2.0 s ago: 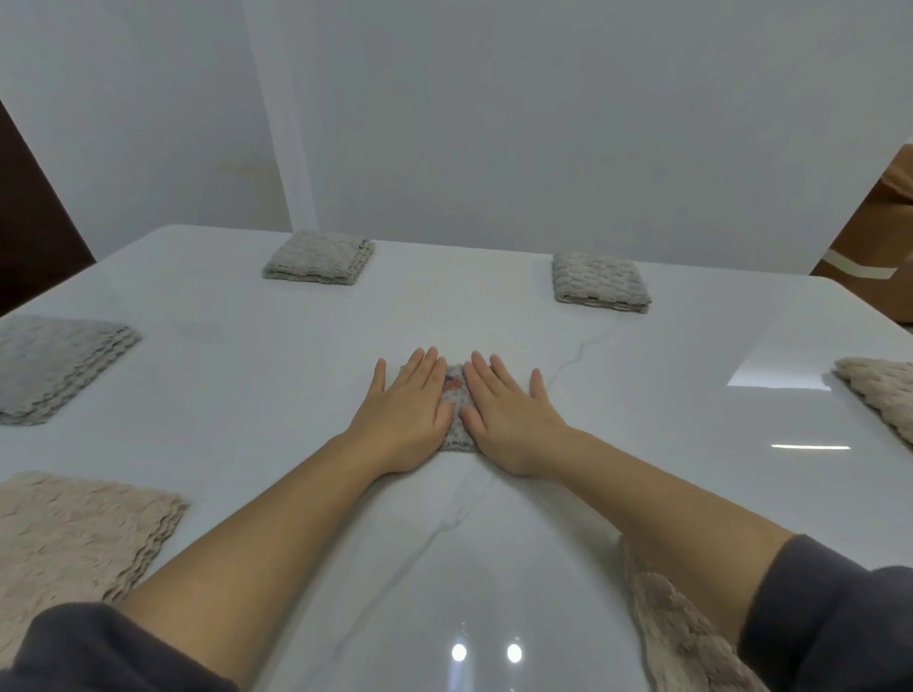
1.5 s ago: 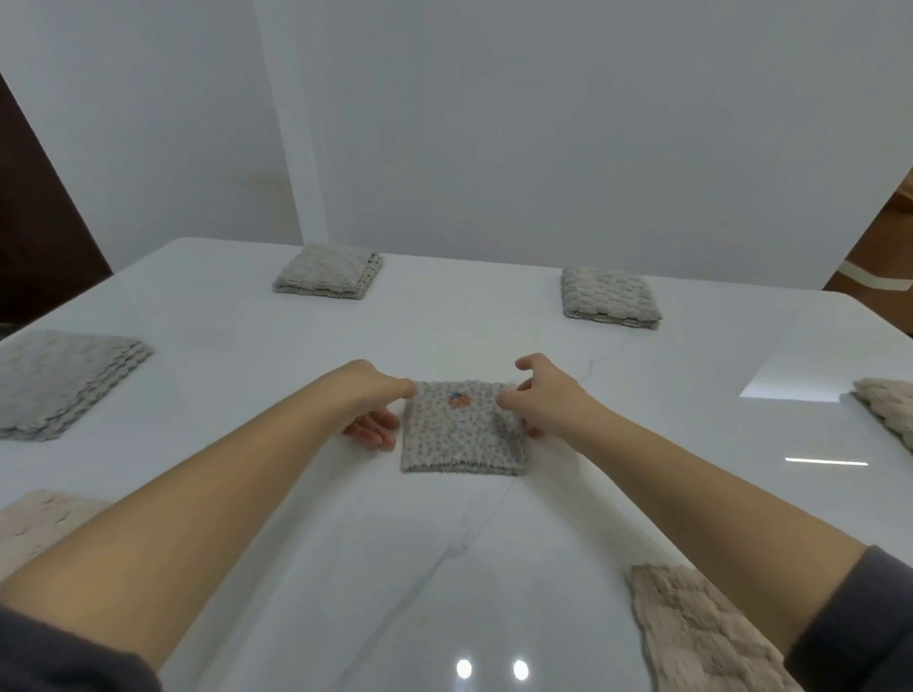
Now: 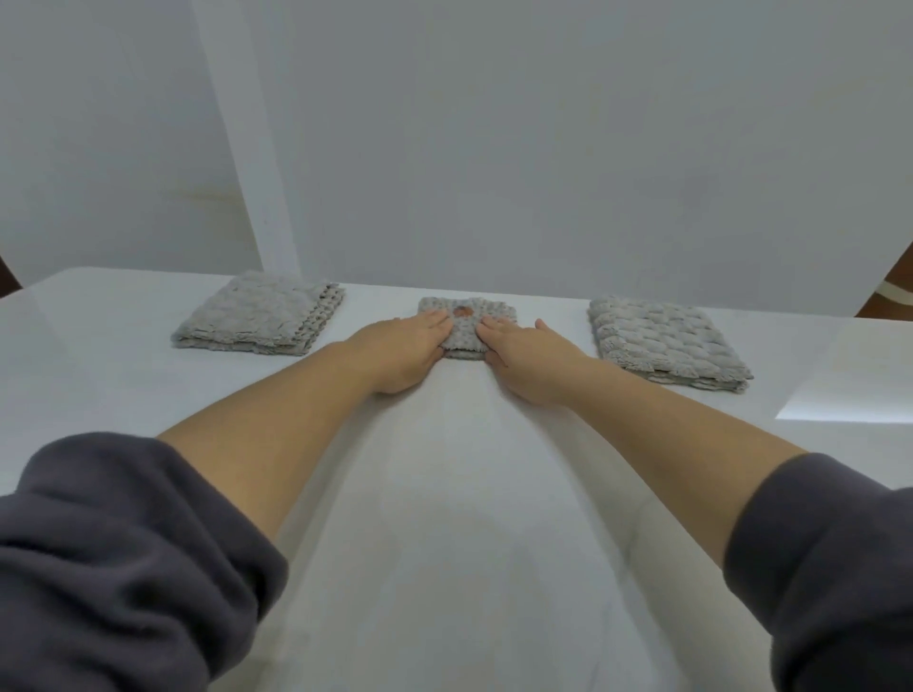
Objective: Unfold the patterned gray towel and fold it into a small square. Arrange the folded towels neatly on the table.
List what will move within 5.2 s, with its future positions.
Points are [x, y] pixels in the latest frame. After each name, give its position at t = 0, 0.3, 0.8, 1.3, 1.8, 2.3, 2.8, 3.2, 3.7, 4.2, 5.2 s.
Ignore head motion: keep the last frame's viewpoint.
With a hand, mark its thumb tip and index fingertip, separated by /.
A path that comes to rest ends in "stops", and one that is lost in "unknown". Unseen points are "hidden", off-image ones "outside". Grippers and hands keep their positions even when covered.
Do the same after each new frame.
gray textured towel: [668, 342] [668, 342] [677, 335] [707, 332] [692, 340] stops
left hand: [441, 343]/[448, 312] [441, 335]/[446, 303] [360, 303]/[349, 270] [295, 319]/[300, 287] [359, 365]/[355, 318] outside/[298, 647] outside outside outside outside outside
right hand: [490, 345]/[479, 317] [489, 336]/[479, 309] [612, 332]/[619, 303] [659, 329]/[655, 301] [583, 373]/[591, 325] outside/[452, 639] outside outside outside unknown

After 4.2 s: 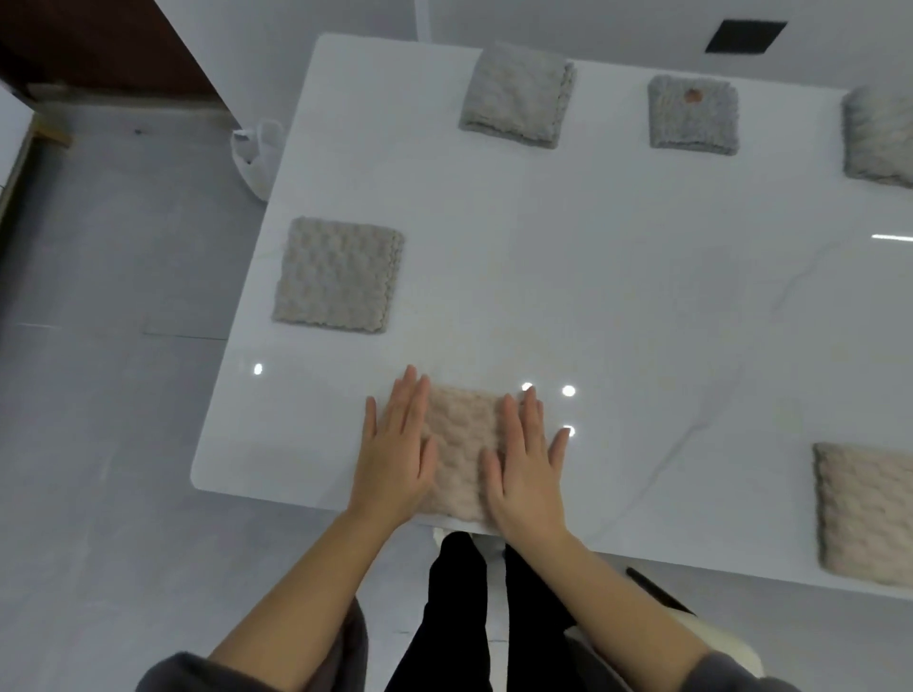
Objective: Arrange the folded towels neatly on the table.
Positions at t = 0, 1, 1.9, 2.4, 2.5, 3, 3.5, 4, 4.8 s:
left hand: [424, 435]/[420, 379] [448, 438]/[447, 391] [465, 522]/[515, 499] [481, 496]/[523, 493] [480, 496]/[524, 489] [457, 456]/[460, 399] [448, 451]/[454, 395] [555, 438]/[549, 378] [671, 409]/[656, 361]
right hand: [494, 446]/[509, 395] [495, 444]/[504, 400] [482, 394]/[452, 363] [459, 414]/[427, 403] [460, 417]/[426, 407] [485, 447]/[487, 398] [487, 446]/[493, 394] [605, 411]/[602, 360] [723, 379]/[706, 335]

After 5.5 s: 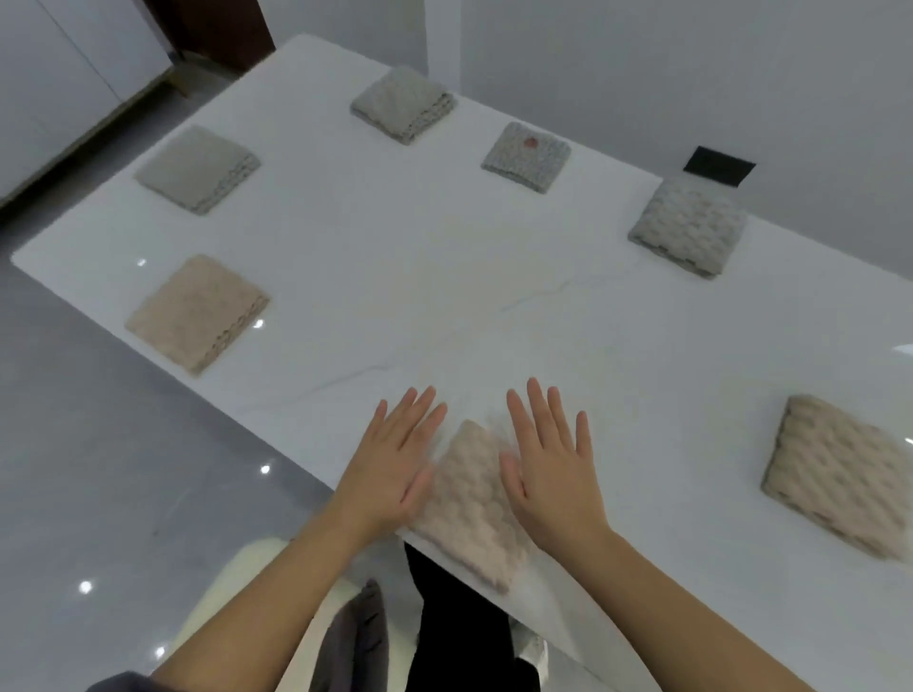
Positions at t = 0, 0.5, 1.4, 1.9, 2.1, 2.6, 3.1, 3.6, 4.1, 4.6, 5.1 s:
left hand: [431, 455]/[443, 401] [471, 481]/[484, 428] [493, 506]/[510, 457] [474, 555]/[513, 515] [489, 591]/[535, 598] [507, 575]/[547, 587] [485, 512]/[488, 457] [496, 514]/[478, 454] [739, 613]/[673, 547] [897, 554]/[820, 507] [862, 499]/[794, 478]
right hand: [507, 446]/[516, 393] [513, 527]/[539, 475] [512, 530]/[543, 485] [567, 502]/[572, 446] [521, 500]/[489, 464] [509, 495]/[476, 465] [502, 527]/[523, 480] [543, 528]/[548, 474] [766, 572]/[735, 504] [908, 498]/[861, 438] [907, 459]/[849, 413]

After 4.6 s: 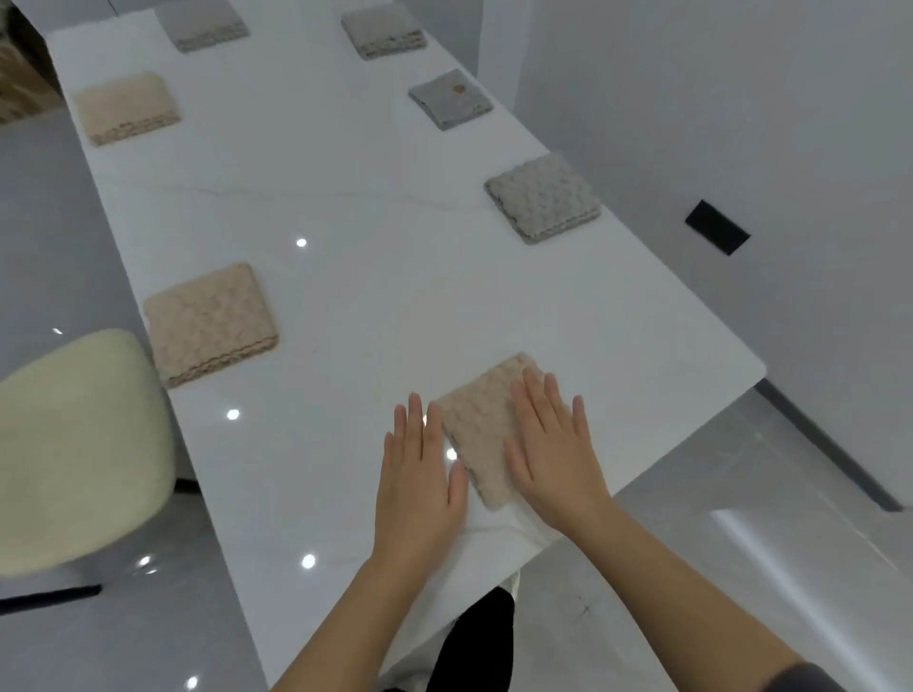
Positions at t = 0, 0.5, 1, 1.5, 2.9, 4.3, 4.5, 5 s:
left hand: [451, 458]/[425, 402] [487, 431]/[448, 393] [497, 430]/[461, 390] [504, 426]/[467, 385] [508, 415]/[480, 370] [641, 212]/[592, 205] [597, 196]/[553, 190] [566, 185]/[525, 195]
right hand: [512, 436]/[520, 383] [547, 416]/[533, 366] [532, 411]/[515, 369] [530, 411]/[514, 372] [526, 405]/[511, 360] [659, 179]/[629, 153] [623, 161]/[590, 143] [562, 158]/[525, 150]

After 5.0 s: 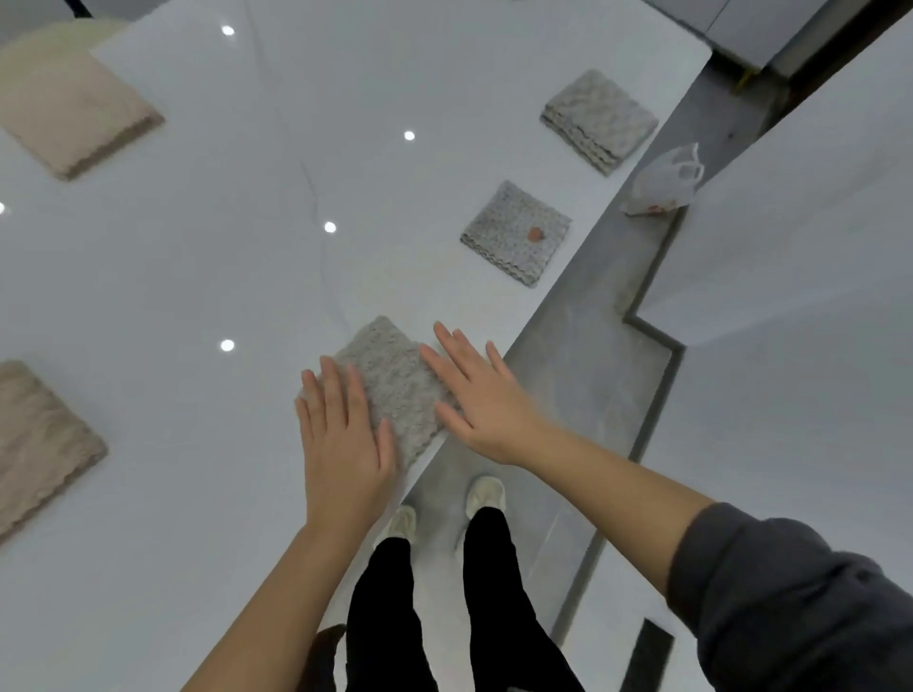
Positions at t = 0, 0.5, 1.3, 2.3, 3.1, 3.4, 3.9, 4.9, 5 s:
gray textured towel: [388, 390] [384, 396] [387, 401] [386, 399] [382, 427] [362, 443] stops
left hand: [378, 418]/[344, 369] [380, 405]/[330, 379] [362, 401]/[319, 360] [371, 389]/[399, 348] [369, 422]/[358, 364] [429, 347]/[410, 295] [517, 250]/[475, 224] [524, 248]/[486, 224] [528, 234]/[490, 207]
right hand: [437, 399]/[426, 344] [408, 378]/[384, 330] [411, 373]/[395, 325] [379, 415]/[423, 378] [395, 422]/[400, 368] [484, 337]/[482, 293] [526, 229]/[505, 191] [536, 239]/[505, 214] [543, 218]/[514, 188]

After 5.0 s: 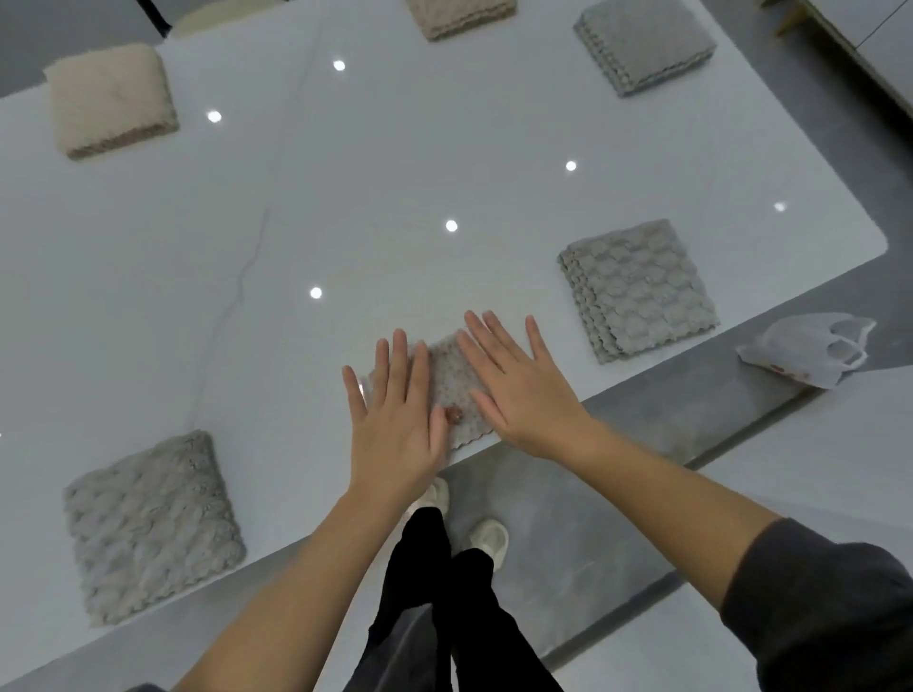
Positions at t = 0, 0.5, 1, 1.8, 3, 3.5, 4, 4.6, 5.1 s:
left hand: [434, 401]/[414, 346] [590, 327]/[585, 271] [628, 312]/[593, 268] [610, 231]/[599, 188] [654, 279]/[620, 232] [636, 297]/[597, 255] [759, 212]/[708, 172] [750, 77]/[695, 67] [688, 49]/[644, 57]
right hand: [472, 386]/[465, 333] [655, 306]/[663, 255] [660, 285]/[647, 235] [698, 325]/[662, 301] [663, 279]/[646, 229] [648, 290]/[631, 245] [763, 195]/[737, 156] [728, 15]/outside [652, 9]/[609, 5]

